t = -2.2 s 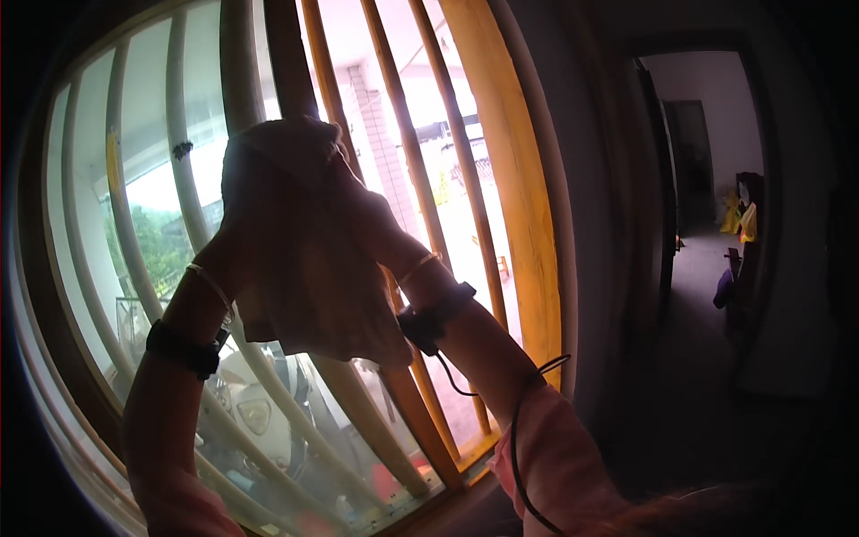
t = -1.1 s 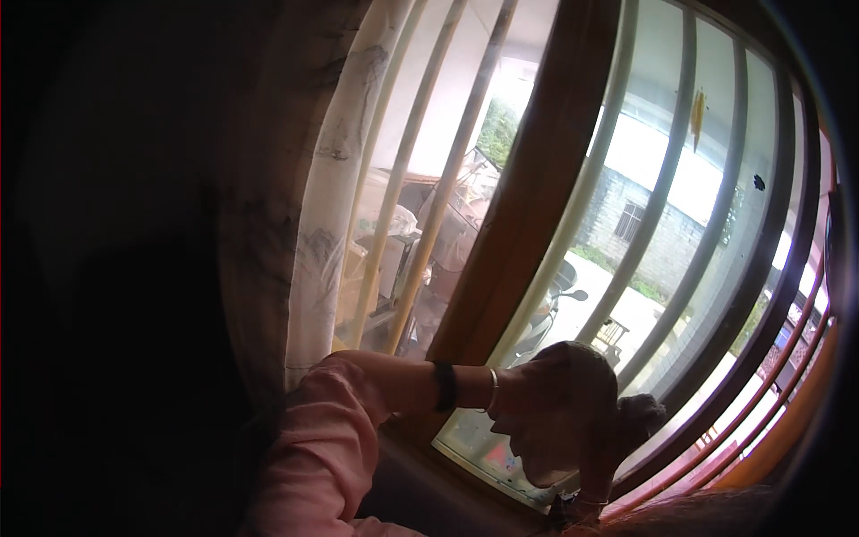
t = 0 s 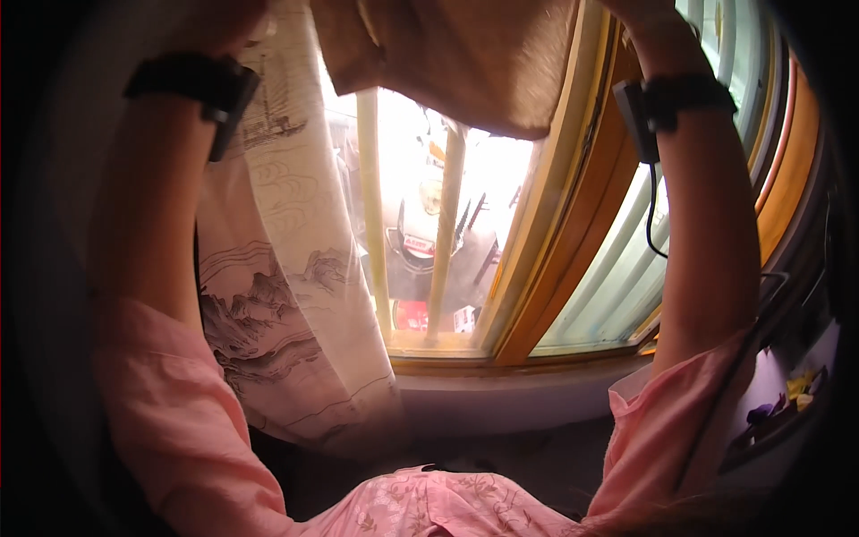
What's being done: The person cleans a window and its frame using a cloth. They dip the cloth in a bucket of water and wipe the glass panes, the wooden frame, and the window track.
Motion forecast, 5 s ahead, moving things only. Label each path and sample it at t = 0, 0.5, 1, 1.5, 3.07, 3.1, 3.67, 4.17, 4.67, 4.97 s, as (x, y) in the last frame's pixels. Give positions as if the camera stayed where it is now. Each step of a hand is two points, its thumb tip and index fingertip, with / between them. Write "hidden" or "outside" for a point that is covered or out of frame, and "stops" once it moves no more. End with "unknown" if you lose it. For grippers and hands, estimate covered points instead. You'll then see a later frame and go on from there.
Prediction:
grey cleaning cloth: (450, 60) (430, 256) (455, 359) (498, 228) (444, 188) (446, 192) (395, 287) (377, 364) (449, 364) (479, 364)
left hand: outside (423, 291)/(417, 256) (459, 392)/(466, 378) (492, 229)/(491, 191) (426, 125)/(444, 60) (430, 138)/(447, 78) (386, 322)/(392, 297) (390, 400)/(388, 374) (456, 400)/(454, 372) (491, 403)/(489, 372)
right hand: outside (449, 257)/(442, 237) (470, 384)/(465, 369) (524, 239)/(515, 211) (486, 105)/(468, 76) (485, 114)/(473, 87) (422, 306)/(408, 293) (408, 378)/(400, 373) (490, 372)/(482, 367) (519, 371)/(509, 363)

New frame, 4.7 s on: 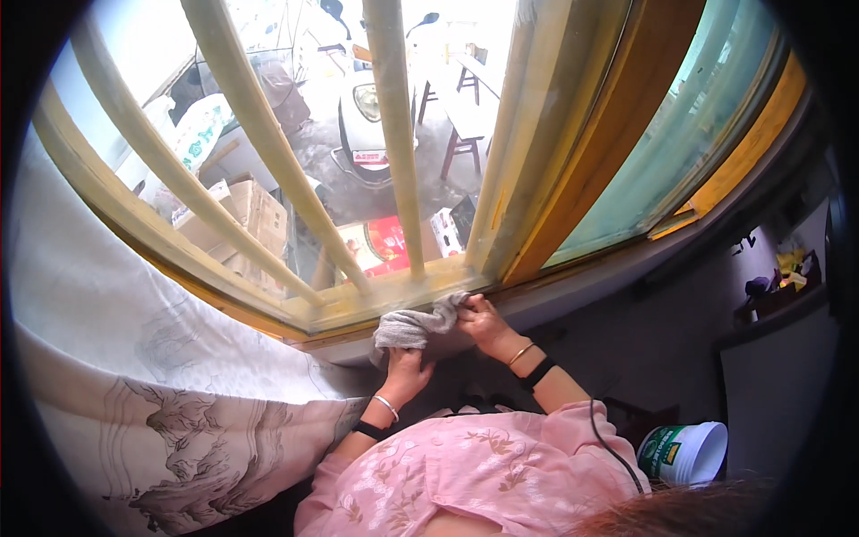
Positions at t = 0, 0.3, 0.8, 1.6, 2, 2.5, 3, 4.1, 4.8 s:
grey cleaning cloth: (416, 325) (452, 316) (434, 321) (332, 351) (455, 326) (556, 297) (525, 301) (343, 355) (509, 344)
left hand: (433, 363)/(424, 333) (474, 359)/(466, 324) (447, 359)/(450, 327) (363, 370)/(346, 350) (474, 354)/(464, 325) (565, 328)/(565, 308) (511, 338)/(515, 323) (368, 367)/(361, 353) (495, 335)/(508, 315)
right hand: (465, 328)/(455, 323) (501, 318)/(488, 310) (447, 326)/(435, 313) (385, 349)/(371, 341) (507, 320)/(496, 312) (594, 302)/(592, 289) (538, 321)/(538, 304) (378, 370)/(365, 361) (528, 361)/(523, 329)

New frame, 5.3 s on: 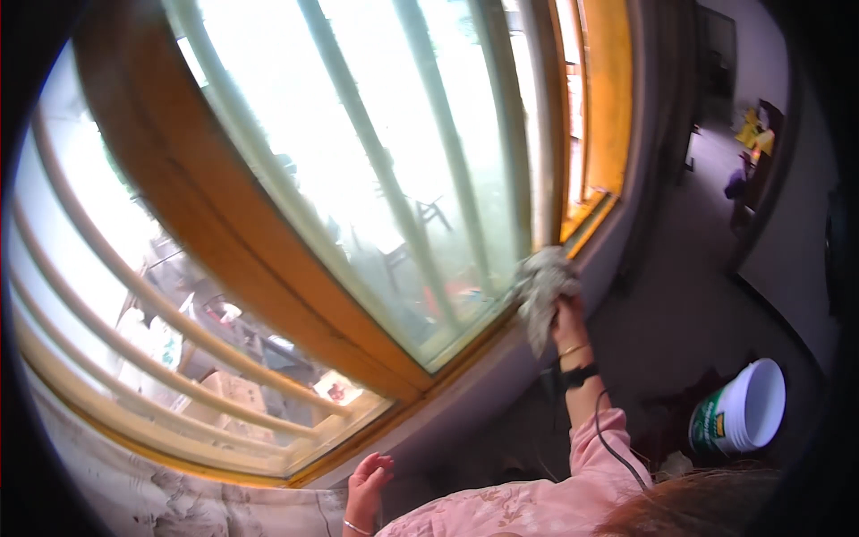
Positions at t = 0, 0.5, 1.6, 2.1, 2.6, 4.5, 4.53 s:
grey cleaning cloth: (544, 289) (462, 370) (573, 205) (547, 90) (558, 227) (618, 280) (614, 277)
wood-framed sliding window pane: (389, 148) (394, 112) (384, 44) stops
left hand: (385, 466)/(381, 449) (400, 427)/(382, 384) (502, 347)/(495, 333) (497, 332)/(492, 318) (503, 328)/(500, 315) (461, 325)/(459, 317) (450, 336)/(447, 328)
right hand: (546, 296)/(548, 283) (468, 386)/(464, 366) (580, 182)/(570, 175) (553, 84)/(534, 75) (552, 205)/(546, 195) (629, 258)/(620, 257) (625, 255)/(615, 253)

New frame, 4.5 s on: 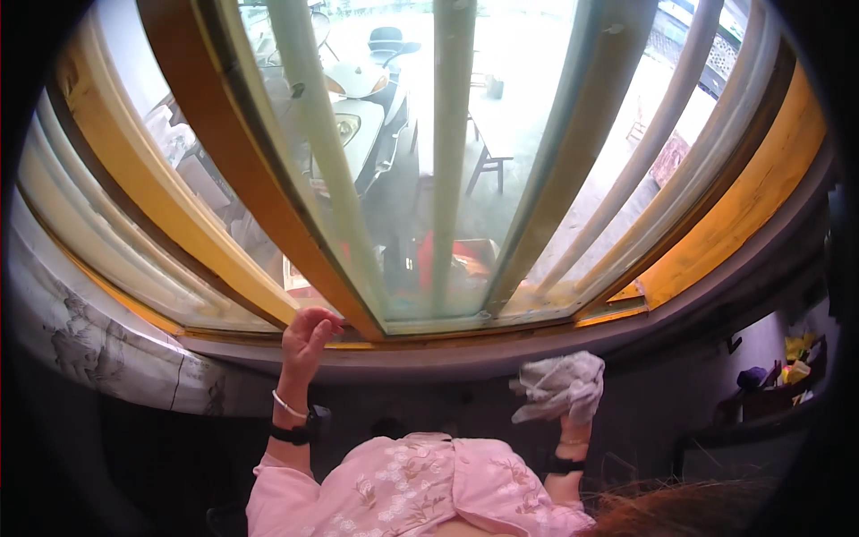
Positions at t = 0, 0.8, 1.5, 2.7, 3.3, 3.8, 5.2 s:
grey cleaning cloth: (561, 387) (509, 349) (519, 354) (480, 360) (486, 365) (478, 368) (344, 353)
wood-framed sliding window pane: (499, 148) (476, 153) (327, 245) stops
wood-framed sliding window pane: (141, 215) (141, 215) (141, 215) (158, 217) (212, 189) (232, 174) (175, 176)
left hand: (340, 325)/(344, 316) (353, 320)/(357, 316) (260, 328)/(263, 320) (314, 342)/(299, 297) (370, 345)/(352, 290) (365, 350)/(355, 292) (136, 292)/(153, 272)
right hand: (588, 381)/(586, 366) (508, 337)/(514, 326) (527, 348)/(532, 339) (495, 334)/(484, 331) (492, 347)/(487, 342) (476, 356)/(470, 352) (342, 349)/(359, 333)

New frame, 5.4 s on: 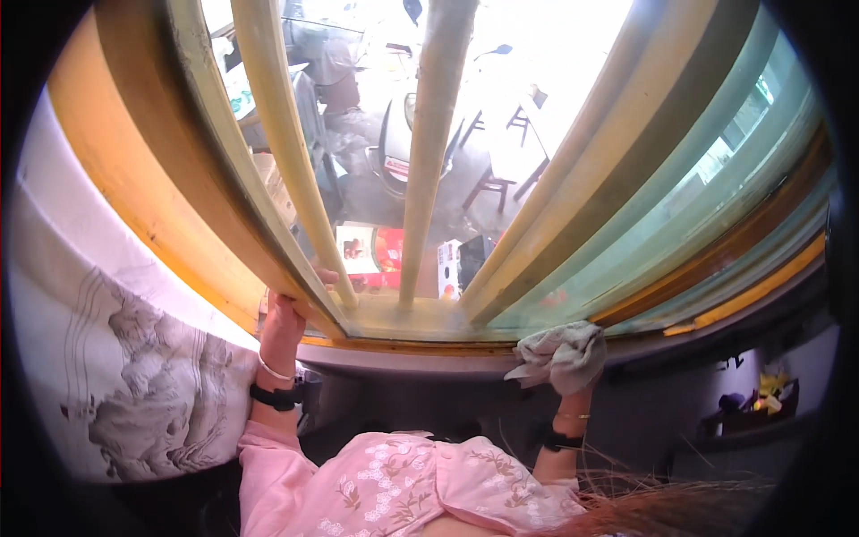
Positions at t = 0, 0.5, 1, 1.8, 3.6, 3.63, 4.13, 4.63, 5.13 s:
grey cleaning cloth: (561, 356) (560, 357) (436, 381) (318, 290) (326, 311) (329, 310) (338, 306) (319, 308) (306, 288)
wood-framed sliding window pane: (470, 161) (453, 169) (470, 230) stops
white curtain with landscape print: (127, 356) (127, 356) (103, 346) (139, 333) (134, 328) (135, 329) (130, 324) (124, 306) (128, 339)
left hand: (268, 301)/(311, 268) (284, 288)/(312, 270) (235, 338)/(206, 317) (228, 363)/(212, 334) (220, 365)/(214, 342) (220, 366)/(214, 343) (221, 367)/(216, 345) (244, 356)/(232, 329) (192, 393)/(173, 374)
right hand: (569, 339)/(576, 338) (578, 337)/(582, 335) (440, 360)/(418, 367) (331, 316)/(316, 304) (333, 323)/(317, 316) (336, 321)/(320, 314) (338, 319)/(324, 303) (311, 327)/(297, 317) (306, 284)/(304, 267)

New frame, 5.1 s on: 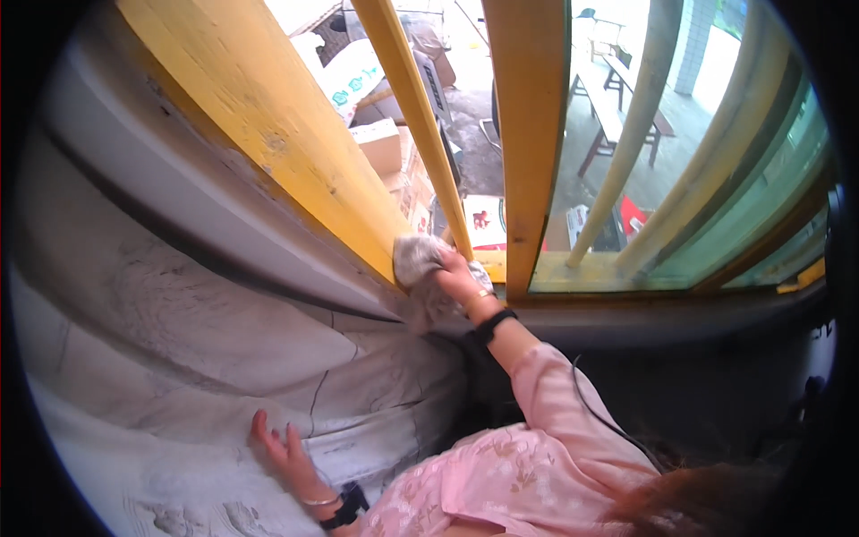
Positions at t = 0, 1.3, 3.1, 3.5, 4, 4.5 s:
grey cleaning cloth: (429, 275) (470, 351) (426, 111) (464, 255) (418, 57) (500, 28)
white curtain with landscape print: (188, 389) (146, 225) stops
left hand: (297, 427)/(269, 409) (455, 338)/(474, 338) (437, 106)/(397, 55) (470, 251)/(462, 238) (432, 3)/outside (425, 9)/(439, 4)
right hand: (429, 270)/(423, 250) (473, 374)/(460, 357) (591, 386)/(592, 369) (598, 399)/(600, 382) (604, 392)/(607, 377) (586, 404)/(590, 390)

